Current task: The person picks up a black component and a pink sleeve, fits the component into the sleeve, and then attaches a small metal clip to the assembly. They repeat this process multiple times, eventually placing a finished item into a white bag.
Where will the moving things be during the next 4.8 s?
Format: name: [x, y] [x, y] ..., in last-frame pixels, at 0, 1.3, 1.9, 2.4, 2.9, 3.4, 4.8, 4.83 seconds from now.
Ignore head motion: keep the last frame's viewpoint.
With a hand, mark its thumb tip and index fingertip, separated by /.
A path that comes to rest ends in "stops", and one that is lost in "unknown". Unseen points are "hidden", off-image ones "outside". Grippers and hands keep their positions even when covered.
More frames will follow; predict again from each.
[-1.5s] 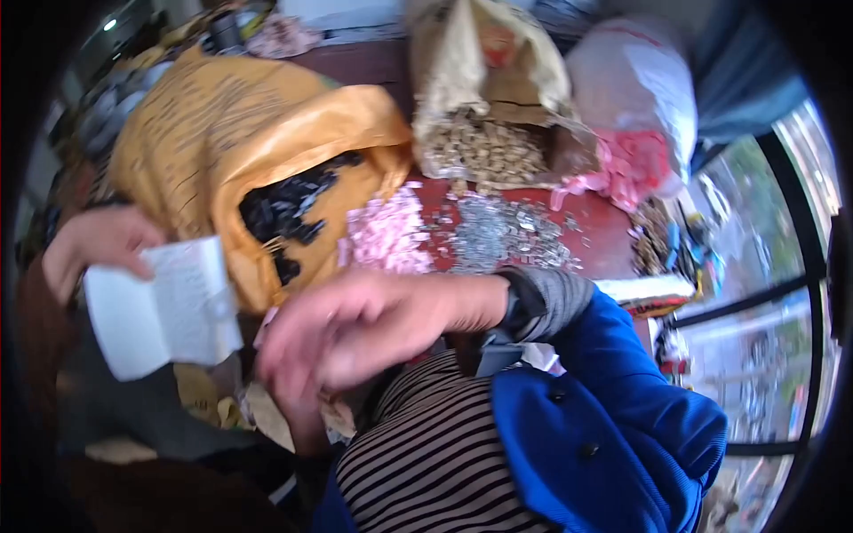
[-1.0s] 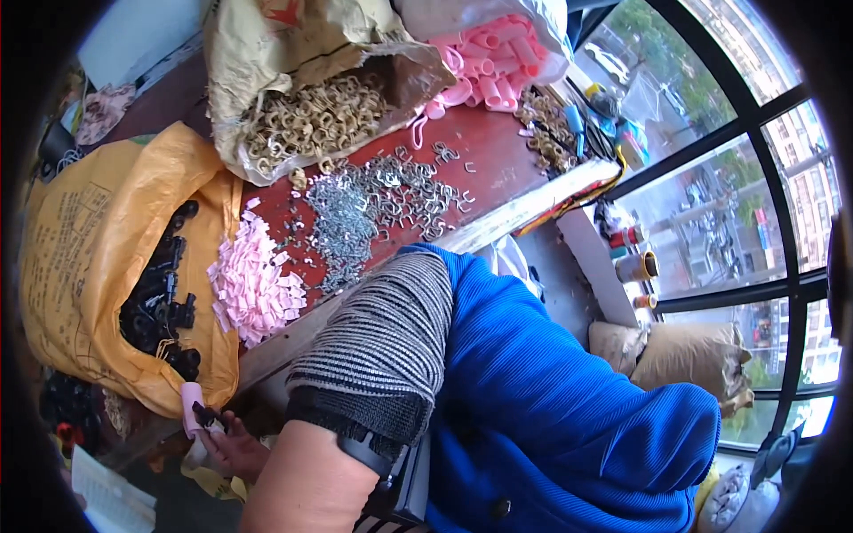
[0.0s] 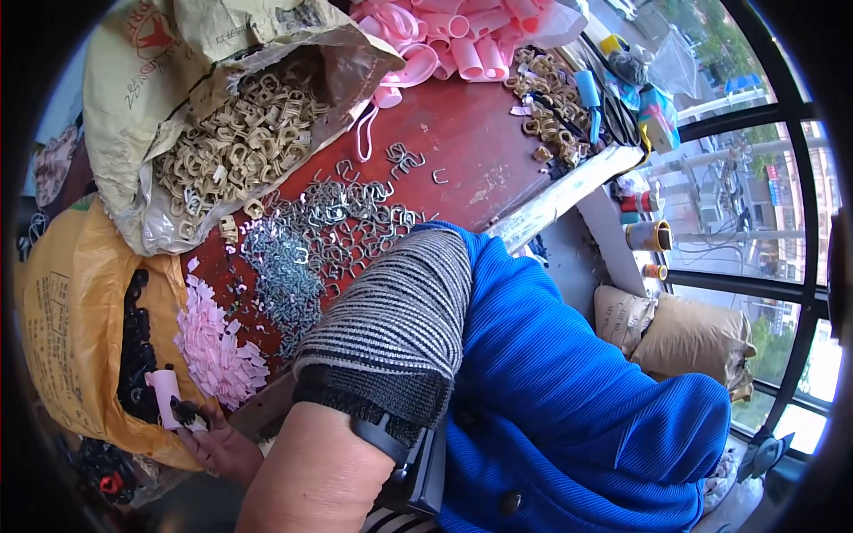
pink plastic sleeve: [167, 398] [222, 380] [244, 391] [252, 384] [254, 398] [247, 415] [231, 407] [230, 408]
black plastic component: [184, 413] [243, 409] [226, 414] [248, 396] [243, 405] [229, 415] [211, 403] [211, 404]
left hand: [200, 433]/[181, 415] [223, 440]/[217, 391] [221, 427]/[218, 399] [240, 407]/[240, 383] [233, 407]/[228, 375] [244, 424]/[230, 382] [222, 403]/[212, 365] [222, 404]/[211, 366]
right hand: outside [251, 398]/[220, 362] [255, 404]/[232, 371] [248, 395]/[241, 368] [260, 424]/[225, 391] [272, 456]/[212, 406] [240, 455]/[197, 396] [239, 455]/[199, 397]

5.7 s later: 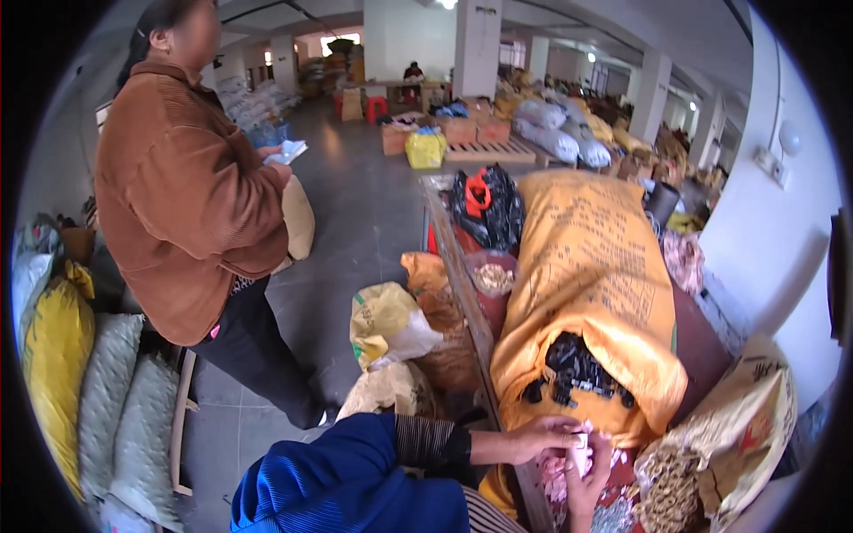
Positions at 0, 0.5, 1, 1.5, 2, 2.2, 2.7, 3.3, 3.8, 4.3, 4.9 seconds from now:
pink plastic sleeve: [581, 456] [556, 452] [564, 471] [568, 460] [635, 523] outside hidden hidden hidden hidden hidden
black plastic component: [562, 453] [545, 441] [580, 467] [613, 490] [642, 509] hidden hidden hidden hidden hidden hidden
black plastic component: hidden hidden hidden hidden hidden hidden hidden hidden [573, 381] [567, 412] [561, 463]
left hand: [576, 443]/[583, 429] [586, 423]/[589, 444] [607, 438]/[616, 438] [604, 436]/[613, 435] [577, 441]/[575, 454] [547, 416]/[552, 431] [579, 439]/[578, 457] [579, 464]/[579, 472] [561, 399]/[573, 389] [573, 398]/[579, 404] [566, 458]/[569, 468]
right hand: [578, 460]/[594, 437] [552, 465]/[565, 445] [555, 478]/[574, 453] [559, 470]/[573, 447] [647, 522]/[647, 508] outside unknown

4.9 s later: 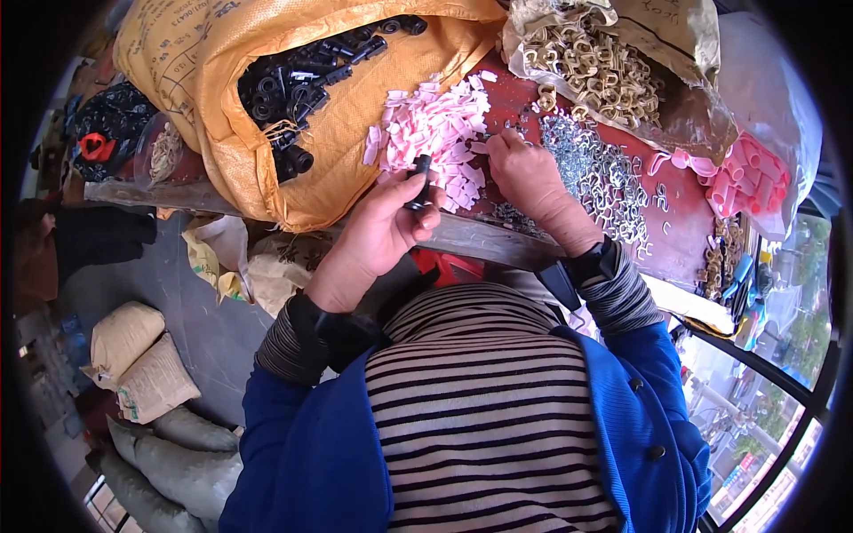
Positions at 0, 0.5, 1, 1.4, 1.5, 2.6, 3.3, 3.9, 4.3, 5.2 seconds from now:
black plastic component: [420, 184] [465, 178] [505, 187] [506, 200] [509, 202] [518, 206] [505, 182] [498, 174] [506, 177] [522, 191]
left hand: [415, 175]/[438, 173] [453, 167]/[474, 169] [487, 179]/[504, 177] [498, 194]/[511, 193] [494, 197]/[510, 200] [506, 197]/[513, 203] [489, 183]/[503, 183] [482, 182]/[497, 176] [488, 184]/[502, 173] [504, 199]/[517, 187]
right hand: [497, 157]/[500, 153] [515, 163]/[513, 154] [522, 190]/[519, 144] [508, 204]/[499, 157] [508, 211]/[497, 163] [583, 200]/[577, 200] [524, 194]/[525, 185] [528, 198]/[534, 203] [523, 201]/[532, 206] [558, 199]/[560, 210]

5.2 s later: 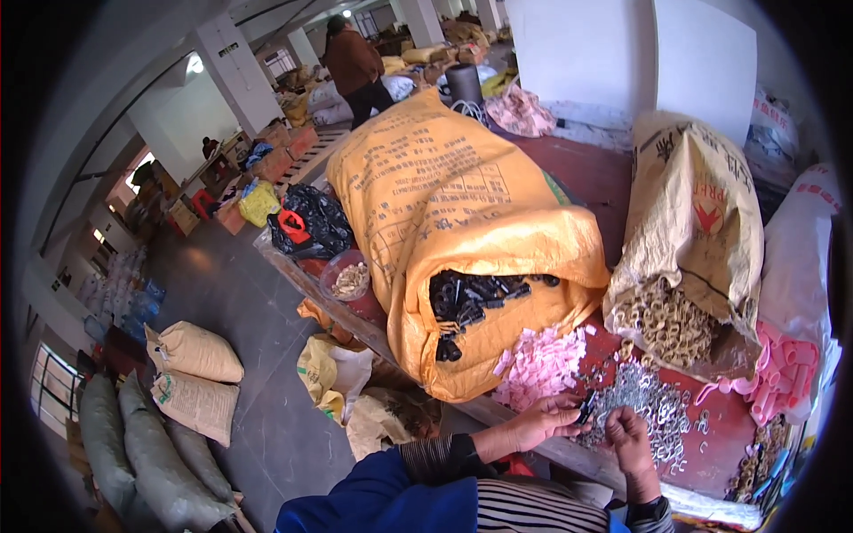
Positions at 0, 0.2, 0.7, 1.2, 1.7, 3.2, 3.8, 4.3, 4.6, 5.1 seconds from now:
black plastic component: [586, 408] [584, 407] [586, 401] [584, 395] [583, 400] [576, 401] [575, 386] [582, 395] [583, 397] [583, 408]
beige plastic ring button: [621, 342] [621, 342] [621, 342] [621, 342] [621, 342] hidden [622, 348] [586, 401] [586, 406] [589, 409]
left hand: [573, 411]/[584, 405] [572, 406]/[581, 403] [574, 401]/[583, 401] [572, 400]/[580, 397] [570, 401]/[582, 402] [567, 403]/[574, 405] [566, 393]/[573, 389] [571, 399]/[581, 397] [573, 401]/[583, 402] [575, 406]/[584, 409]
right hand: [609, 415]/[610, 423] [615, 406]/[616, 416] [598, 406]/[597, 411] [596, 412]/[598, 412] [599, 412]/[598, 414] [630, 360]/[631, 348] [629, 353]/[632, 351] [590, 400]/[586, 405] [593, 400]/[588, 407] [598, 405]/[594, 410]

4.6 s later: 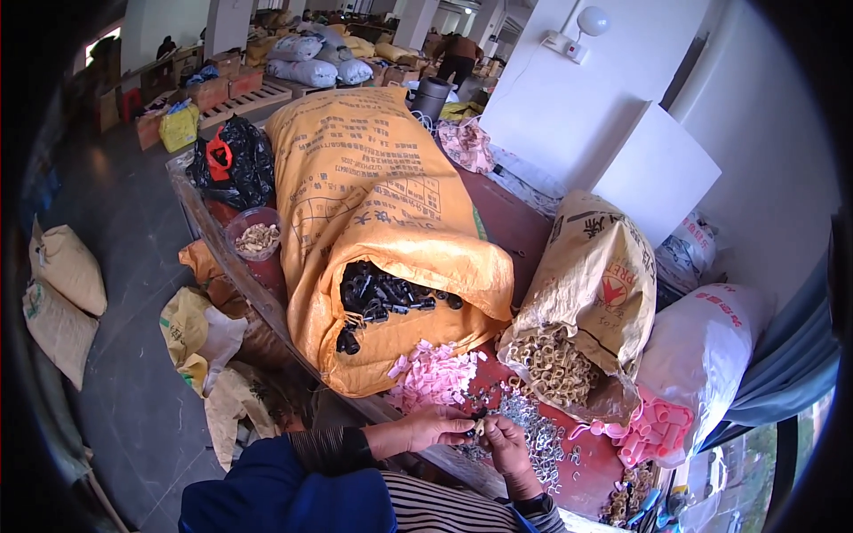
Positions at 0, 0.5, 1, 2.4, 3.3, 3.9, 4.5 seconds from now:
black plastic component: [477, 418] [476, 429] hidden [481, 423] [473, 408] [462, 403] [432, 393]
beige plastic ring button: [481, 426] [483, 430] [480, 434] hidden [476, 414] [466, 407] [433, 398]
right hand: [488, 423]/[480, 428] [492, 427]/[486, 432] [492, 431]/[486, 432] [543, 467]/[551, 464] [537, 465]/[542, 461] [514, 427]/[515, 419] [457, 391]/[461, 370]

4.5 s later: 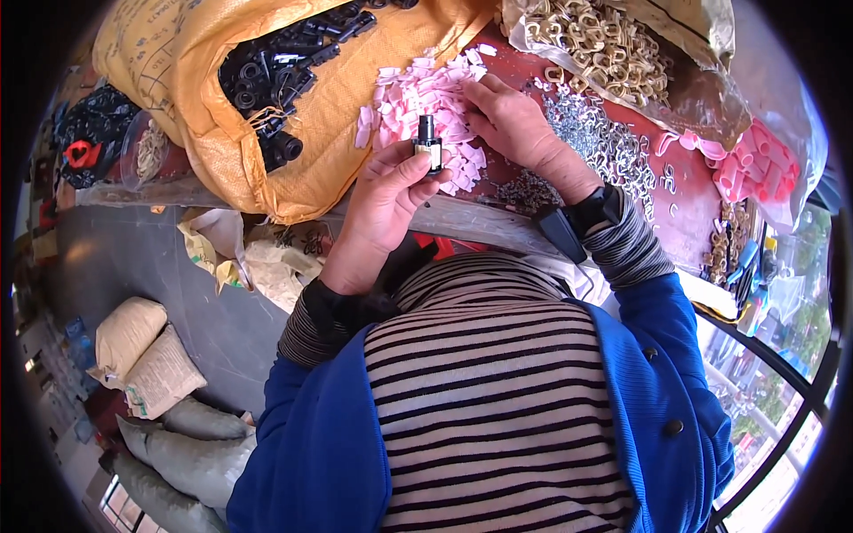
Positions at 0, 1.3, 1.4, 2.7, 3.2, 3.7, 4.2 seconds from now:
black plastic component: [428, 145] [466, 155] [467, 155] [490, 165] [484, 167] [511, 172] [510, 187]
beige plastic ring button: [428, 156] [462, 162] [463, 162] [480, 173] [475, 174] [499, 176] [491, 185]
pink plastic sleeve: hidden hidden hidden [684, 139] [679, 146] [645, 178] [571, 195]
left hand: [421, 155]/[428, 145] [456, 162]/[463, 148] [456, 163]/[464, 149] [476, 164]/[492, 154] [472, 167]/[485, 155] [498, 170]/[508, 157] [494, 186]/[505, 169]
right hand: [474, 116]/[465, 85] [478, 163]/[479, 132] [478, 164]/[479, 132] [689, 137]/[687, 140] [675, 155]/[677, 152] [668, 179]/[635, 172] [612, 168]/[543, 169]

